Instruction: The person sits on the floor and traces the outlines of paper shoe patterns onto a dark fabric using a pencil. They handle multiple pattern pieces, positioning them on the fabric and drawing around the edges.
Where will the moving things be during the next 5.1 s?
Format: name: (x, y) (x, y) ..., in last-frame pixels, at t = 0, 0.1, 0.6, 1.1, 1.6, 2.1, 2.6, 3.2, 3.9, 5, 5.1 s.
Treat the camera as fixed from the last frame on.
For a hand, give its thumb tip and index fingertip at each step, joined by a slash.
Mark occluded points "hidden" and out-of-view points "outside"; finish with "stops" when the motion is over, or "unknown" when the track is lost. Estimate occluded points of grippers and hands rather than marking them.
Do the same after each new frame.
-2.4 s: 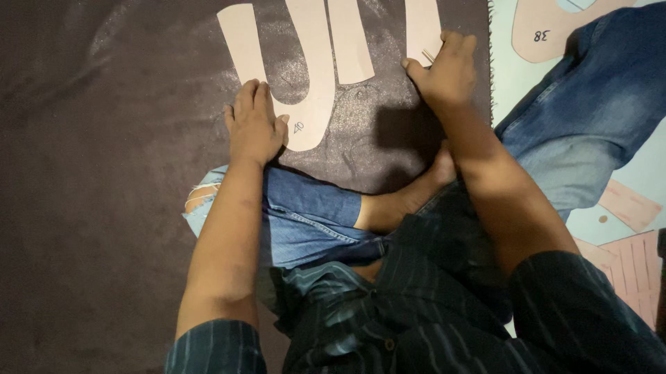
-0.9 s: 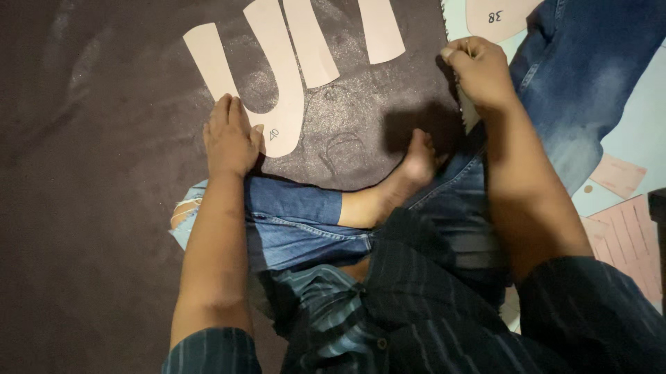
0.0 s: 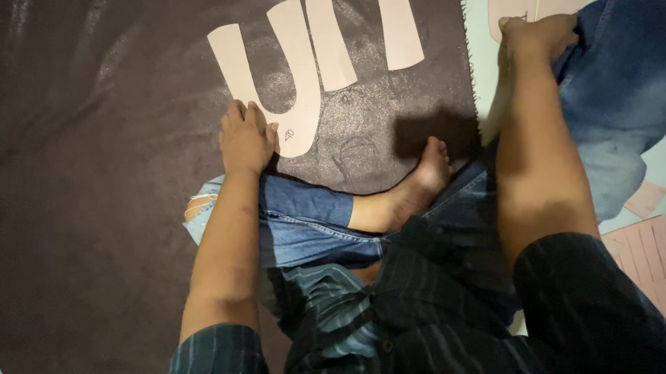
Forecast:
U-shaped paper shoe pattern marked 40: (283, 121) (286, 118) (278, 119) (270, 122) (314, 130) (380, 91) (392, 96) (392, 104) (398, 85) (411, 78) (408, 79)
thin yellow pencil: (537, 10) (542, 5) (543, 3) (505, 25) (468, 46) (434, 67) (445, 69) (443, 75) (451, 49) (470, 38) (467, 39)
left hand: (275, 129)/(252, 104) (277, 126)/(254, 101) (267, 117)/(250, 104) (249, 109)/(215, 107) (269, 124)/(269, 116) (307, 136)/(303, 123) (318, 148)/(310, 134) (318, 157)/(309, 143) (319, 139)/(313, 126) (365, 171)/(354, 170) (370, 182)/(355, 181)
right hand: (503, 14)/(572, 11) (505, 10)/(566, 5) (502, 9)/outside (467, 51)/(487, 32) (348, 116)/(348, 109) (411, 77)/(416, 63) (421, 80)/(435, 70) (419, 88)/(439, 72) (428, 62)/(452, 49) (444, 59)/(466, 46) (440, 59)/(462, 46)

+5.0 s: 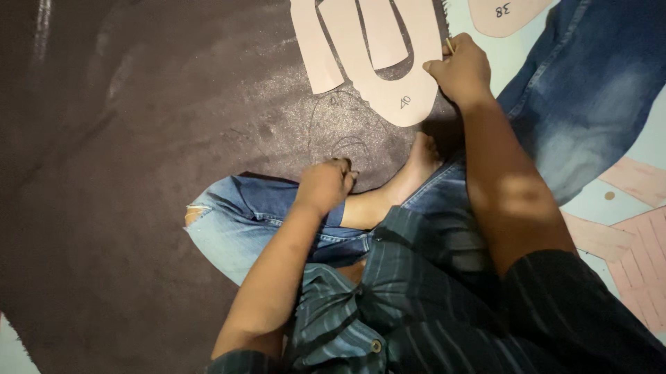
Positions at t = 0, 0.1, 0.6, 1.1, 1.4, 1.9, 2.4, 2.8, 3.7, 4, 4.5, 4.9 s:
U-shaped paper shoe pattern marked 40: (398, 87) (395, 88) (389, 83) (392, 77) (402, 68) (410, 59) (411, 60) (422, 33) (298, 108) (301, 107) (300, 113) (309, 111)
thin yellow pencil: (450, 47) (447, 48) (446, 50) (445, 43) (452, 38) (462, 30) (473, 21) (431, 43) (348, 87) (358, 88) (350, 102) (359, 97)
left hand: (355, 176)/(345, 175) (359, 186)/(346, 186) (349, 190)/(338, 194) (355, 183)/(345, 186) (342, 163)/(340, 161) (268, 118)/(271, 128) (263, 112)/(268, 118) (259, 107)/(263, 115) (267, 105)/(251, 90) (270, 104)/(254, 91) (270, 107)/(255, 94) (262, 104)/(266, 91)
right hand: (427, 68)/(447, 54) (423, 67)/(443, 54) (425, 64)/(439, 49) (425, 58)/(437, 44) (438, 42)/(440, 34) (454, 34)/(453, 28) (450, 36)/(456, 29) (472, 5)/outside (338, 92)/(336, 84) (348, 98)/(346, 81) (345, 109)/(340, 91) (351, 106)/(347, 87)

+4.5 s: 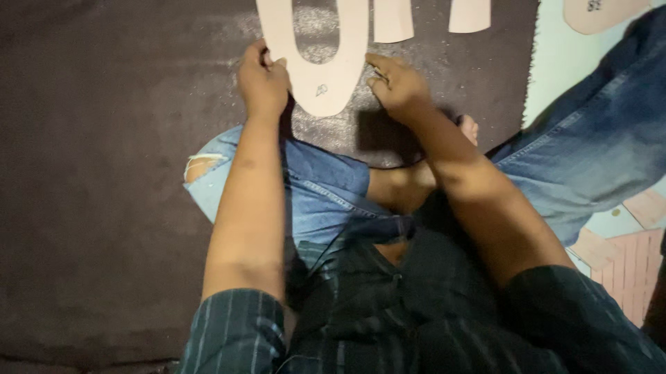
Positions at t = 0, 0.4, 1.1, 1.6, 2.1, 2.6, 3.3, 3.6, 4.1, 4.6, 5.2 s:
U-shaped paper shoe pattern marked 40: (318, 74) (329, 73) (343, 74) (336, 65) (333, 58) (329, 55) (320, 50) (315, 53) (313, 62) stops
thin yellow pencil: (380, 75) (390, 72) (402, 76) (407, 70) (403, 59) (400, 55) (390, 50) (385, 53) (383, 63) stops
left hand: (283, 57)/(267, 35) (275, 50)/(283, 35) (285, 42)/(282, 38) (276, 26)/(280, 37) (274, 17)/(279, 29) (270, 19)/(275, 32) (265, 20)/(266, 20) (259, 18)/(256, 12) (257, 29)/(255, 24) (260, 36)/(259, 33) (257, 36)/(261, 36)
right hand: (374, 82)/(371, 59) (380, 79)/(379, 56) (391, 86)/(392, 58) (391, 79)/(388, 54) (389, 72)/(382, 47) (383, 69)/(382, 42) (373, 64)/(368, 34) (369, 66)/(365, 35) (365, 76)/(363, 46) stops

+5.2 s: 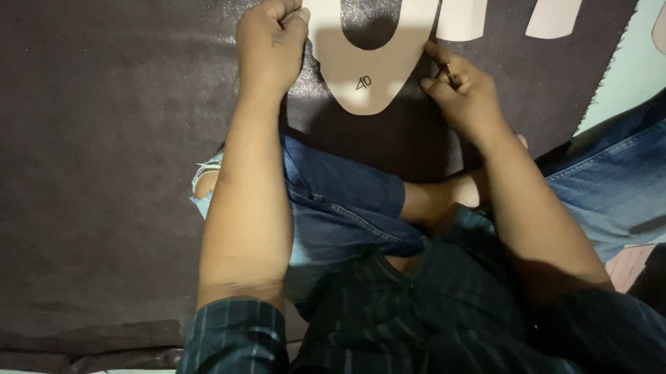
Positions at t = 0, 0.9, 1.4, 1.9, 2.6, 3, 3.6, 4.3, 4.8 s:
U-shaped paper shoe pattern marked 40: (366, 60) (361, 63) (360, 67) (360, 67) (365, 64) (361, 65) (348, 56) (339, 52) (335, 49)
thin yellow pencil: (451, 74) (445, 79) (444, 81) (475, 26) (477, 28) hidden hidden (416, 66) (402, 64)
left hand: (302, 11)/(304, 9) (297, 15)/(299, 7) (297, 17)/(300, 9) (295, 13)/(299, 6) (301, 13)/(300, 6) (296, 15)/(298, 13) (281, 3)/outside (311, 88)/outside (310, 83)/outside
right hand: (425, 86)/(428, 46) (420, 87)/(424, 49) (421, 93)/(425, 56) (441, 46)/(483, 11) (445, 37)/(482, 22) (417, 90)/(428, 65) (396, 83)/(412, 48) (403, 79)/(409, 44) (394, 83)/(400, 47)

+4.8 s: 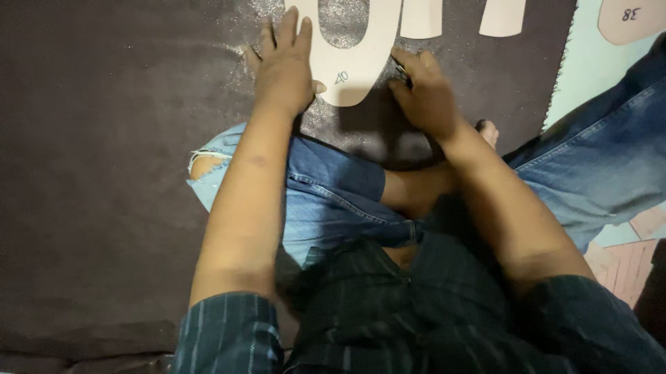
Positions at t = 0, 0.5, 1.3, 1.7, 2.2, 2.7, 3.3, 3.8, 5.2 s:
U-shaped paper shoe pattern marked 40: (342, 57) (320, 59) outside stops
thin yellow pencil: (401, 69) (372, 62) (322, 52) (317, 46) (297, 25) (295, 16) (296, 6) (309, 26) outside
left hand: (322, 89)/(307, 16) (369, 74)/(337, 48) (392, 85)/(378, 58) (392, 84)/(382, 59) (391, 87)/(387, 66) (388, 90)/(386, 74) (394, 81)/(385, 61) (400, 76)/(377, 50) outside
right hand: (395, 86)/(398, 54) (356, 22)/(351, 24) (325, 67)/(329, 65) (313, 47)/(318, 47) (307, 26)/(303, 31) (305, 14)/(301, 15) (304, 5)/(304, 4) (318, 24)/(316, 24) outside

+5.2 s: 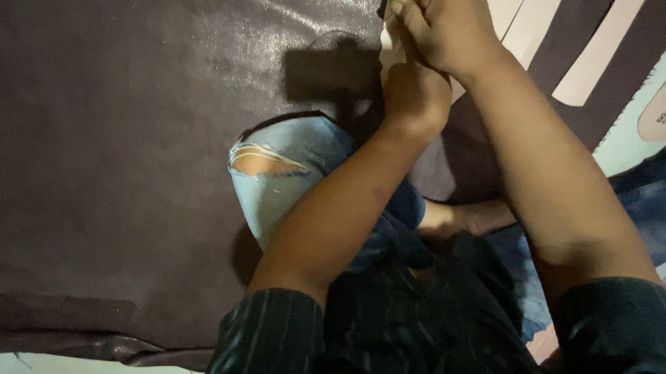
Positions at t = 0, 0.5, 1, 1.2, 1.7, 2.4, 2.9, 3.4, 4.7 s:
thin yellow pencil: (393, 6) outside outside outside outside outside outside outside outside
left hand: (437, 59)/(412, 37) (427, 32)/outside (433, 29)/outside (430, 44)/outside (430, 45)/outside (421, 32)/outside (414, 45)/outside (420, 44)/outside (424, 46)/outside
right hand: (406, 1)/(411, 10) outside outside outside outside outside outside outside outside

